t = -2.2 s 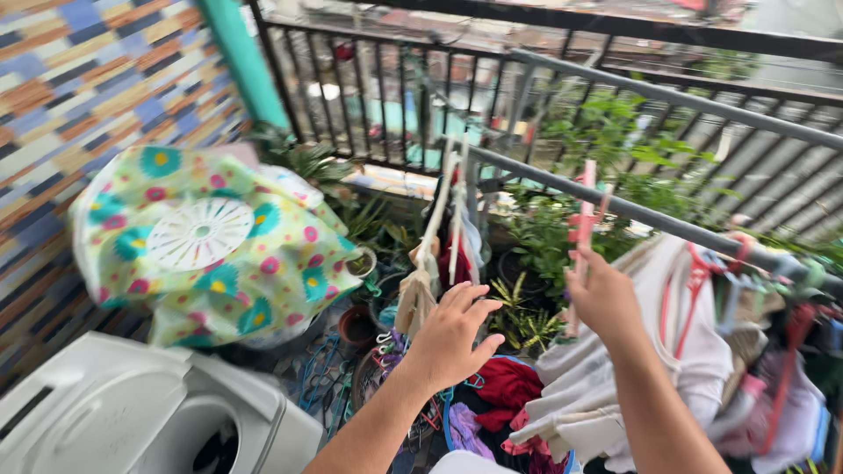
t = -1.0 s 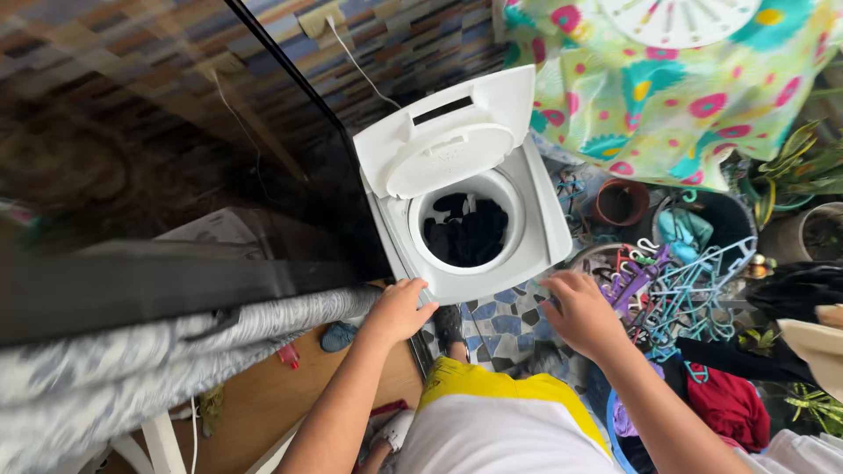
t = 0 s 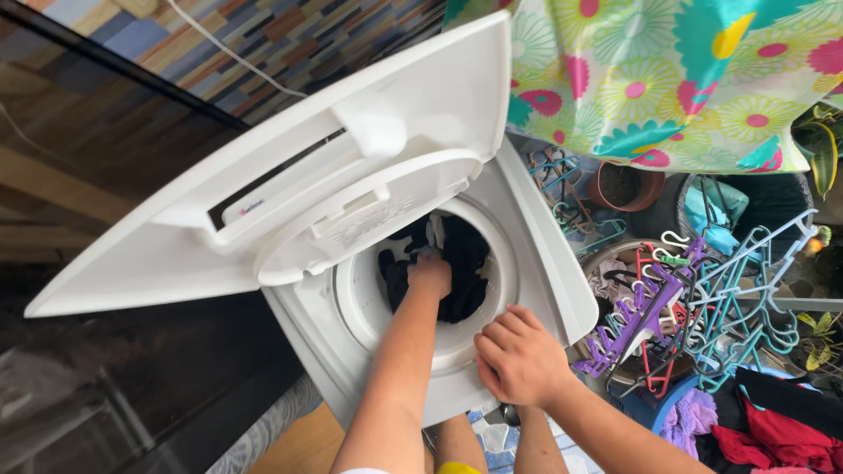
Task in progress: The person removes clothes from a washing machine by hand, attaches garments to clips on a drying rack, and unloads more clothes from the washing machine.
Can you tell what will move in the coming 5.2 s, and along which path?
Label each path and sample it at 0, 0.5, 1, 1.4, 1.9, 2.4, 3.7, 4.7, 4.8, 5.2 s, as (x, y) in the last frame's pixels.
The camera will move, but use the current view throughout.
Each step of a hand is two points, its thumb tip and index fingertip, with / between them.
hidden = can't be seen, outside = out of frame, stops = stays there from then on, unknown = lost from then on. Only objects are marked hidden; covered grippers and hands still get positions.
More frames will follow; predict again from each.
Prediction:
pair of black socks: (441, 279) (442, 278) (436, 269) (437, 309) (451, 343) (526, 407) outside hidden hidden hidden
left hand: (440, 282)/(440, 267) (443, 264)/(442, 259) (447, 240)/(441, 239) (443, 297)/(450, 278) (401, 372)/(399, 306) (408, 383)/(409, 340) outside/(719, 473) unknown
right hand: (480, 359)/(481, 344) (480, 358)/(482, 345) (479, 352)/(480, 338) (457, 338)/(463, 280) (503, 336)/(509, 302) (612, 410)/(593, 385) outside unknown

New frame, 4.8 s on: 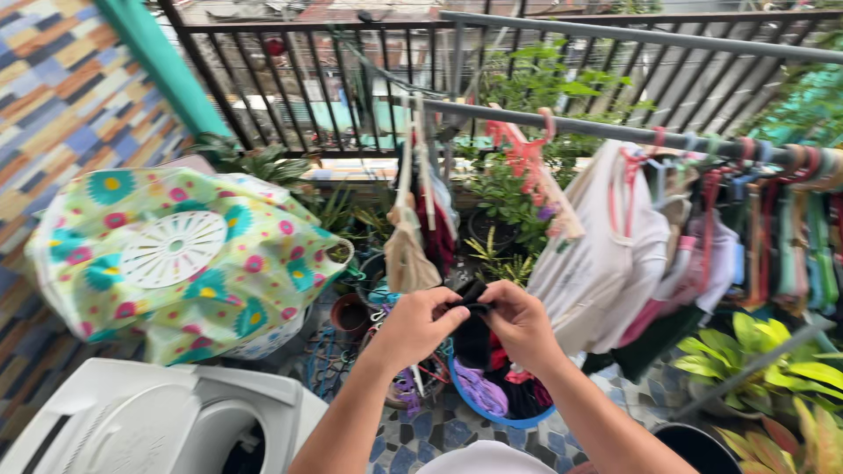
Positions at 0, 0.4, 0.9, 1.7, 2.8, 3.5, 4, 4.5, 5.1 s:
pair of black socks: (472, 329) (580, 334) (542, 273) (564, 262) (568, 262) (565, 270) (545, 244) (485, 229) (485, 229)
left hand: (463, 314)/(458, 306) (551, 305)/(550, 300) (526, 259)/(528, 245) (544, 255)/(551, 254) (569, 248)/(570, 247) (557, 250)/(563, 250) (531, 271)/(527, 246) (479, 291)/(477, 268) (384, 351)/(374, 337)
right hand: (483, 312)/(483, 302) (557, 320)/(556, 302) (546, 283)/(551, 275) (558, 276)/(561, 267) (559, 278)/(565, 273) (564, 272)/(567, 270) (558, 276)/(570, 260) (529, 287)/(533, 277) (444, 321)/(436, 311)

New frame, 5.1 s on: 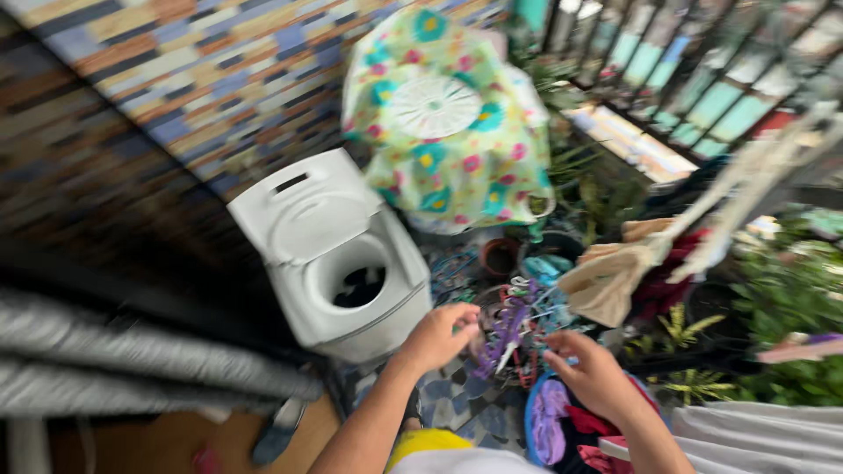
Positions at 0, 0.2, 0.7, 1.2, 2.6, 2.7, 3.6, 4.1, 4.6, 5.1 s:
pair of black socks: hidden hidden hidden hidden hidden (359, 271) (380, 260) (369, 270) (363, 266) (364, 252)
white sock: hidden hidden (339, 239) (339, 239) (342, 252) (335, 263) (320, 242) (320, 242) hidden hidden
left hand: (477, 329)/(479, 310) (416, 320)/(414, 303) (334, 311)/(333, 300) (346, 289)/(340, 283) (345, 260)/(343, 257) (342, 276)/(339, 273) (337, 272)/(339, 270) (362, 292)/(364, 289) (338, 262)/(337, 261) (323, 263)/(338, 255)
right hand: (545, 357)/(546, 341) (487, 331)/(486, 313) (382, 289)/(380, 275) (343, 277)/(345, 269) (350, 272)/(350, 267) (357, 275)/(356, 261) (387, 270)/(385, 262) (377, 278)/(377, 272) (393, 283)/(378, 262) (400, 217)/(390, 219)

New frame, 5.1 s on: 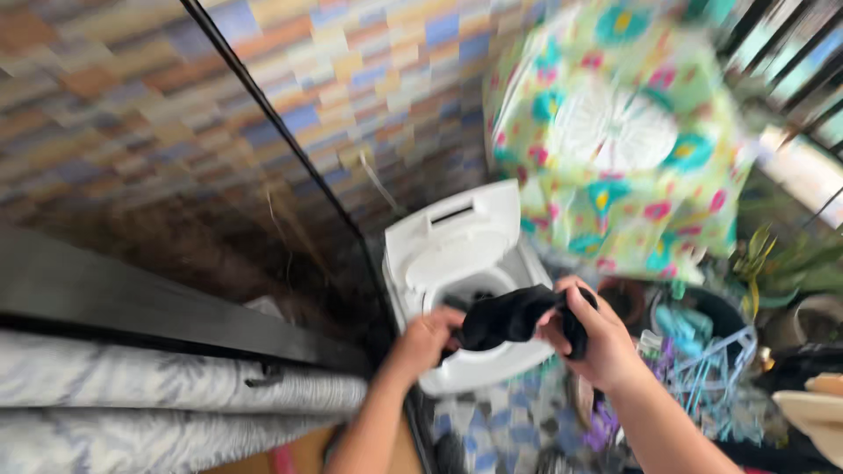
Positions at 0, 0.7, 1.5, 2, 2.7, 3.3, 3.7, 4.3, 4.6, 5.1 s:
pair of black socks: (511, 319) (506, 292) (539, 316) outside outside outside outside outside outside outside
left hand: (452, 315)/(466, 307) (482, 273)/(479, 283) (540, 295)/(558, 277) outside/(739, 460) outside outside outside outside outside outside
right hand: (577, 293)/(561, 291) (548, 360)/(564, 319) (583, 289)/(592, 286) outside outside outside outside outside outside outside

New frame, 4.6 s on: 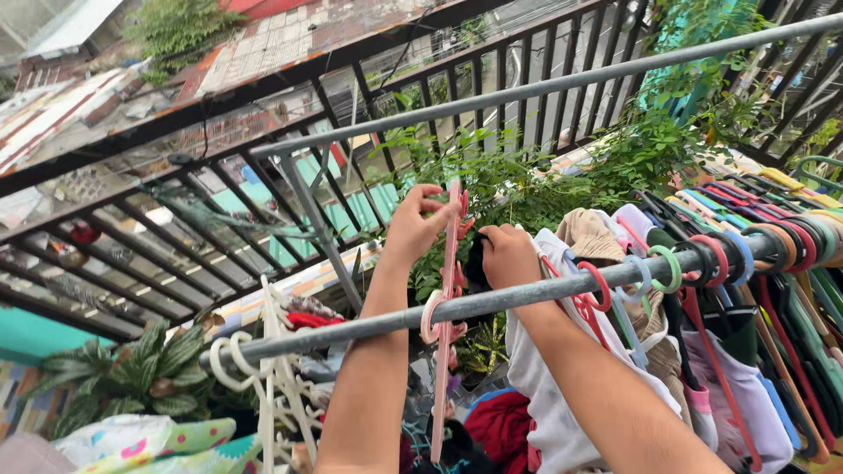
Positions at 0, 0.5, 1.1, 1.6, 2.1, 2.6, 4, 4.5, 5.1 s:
pink clip hanger: (447, 316) (451, 333) (446, 350) (439, 352) (442, 340) (439, 337) (416, 360) stops
pair of black socks: (477, 267) (478, 260) (474, 262) (468, 266) (469, 271) (467, 267) (477, 285) stops
left hand: (451, 208)/(438, 194) (479, 223)/(457, 196) (465, 234)/(453, 227) (463, 244)/(449, 231) (477, 245)/(459, 245) (464, 243)/(451, 239) (456, 252)/(458, 240) (463, 251)/(460, 237) (464, 259)/(459, 245)
right hand: (484, 240)/(483, 234) (485, 236)/(484, 229) (479, 248)/(481, 241) (477, 251)/(476, 240) (474, 251)/(475, 245) (475, 254)/(475, 245) (479, 253)/(472, 247) (475, 257)/(476, 251) (480, 256)/(481, 250)

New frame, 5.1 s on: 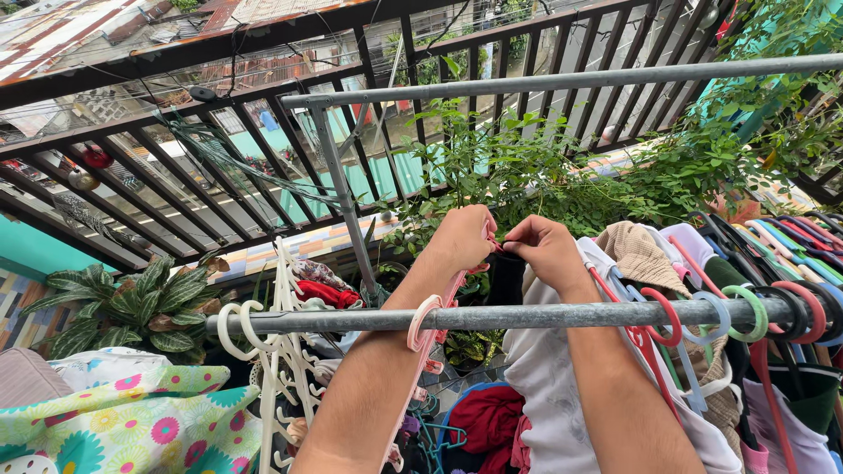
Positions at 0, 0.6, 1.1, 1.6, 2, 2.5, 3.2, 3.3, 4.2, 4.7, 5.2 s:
pink clip hanger: (424, 352) (427, 354) (423, 353) (460, 375) (460, 375) hidden hidden hidden hidden hidden hidden
pair of black socks: (504, 278) (491, 282) (431, 278) (431, 278) (431, 278) hidden hidden hidden hidden hidden hidden
left hand: (492, 247)/(488, 231) (484, 249)/(479, 231) (418, 227)/(433, 239) outside/(434, 432) outside outside outside outside outside outside outside
right hand: (507, 246)/(510, 240) (497, 259)/(500, 245) (488, 281)/(494, 266) (520, 412)/(520, 377) outside/(611, 468) outside outside outside outside outside outside

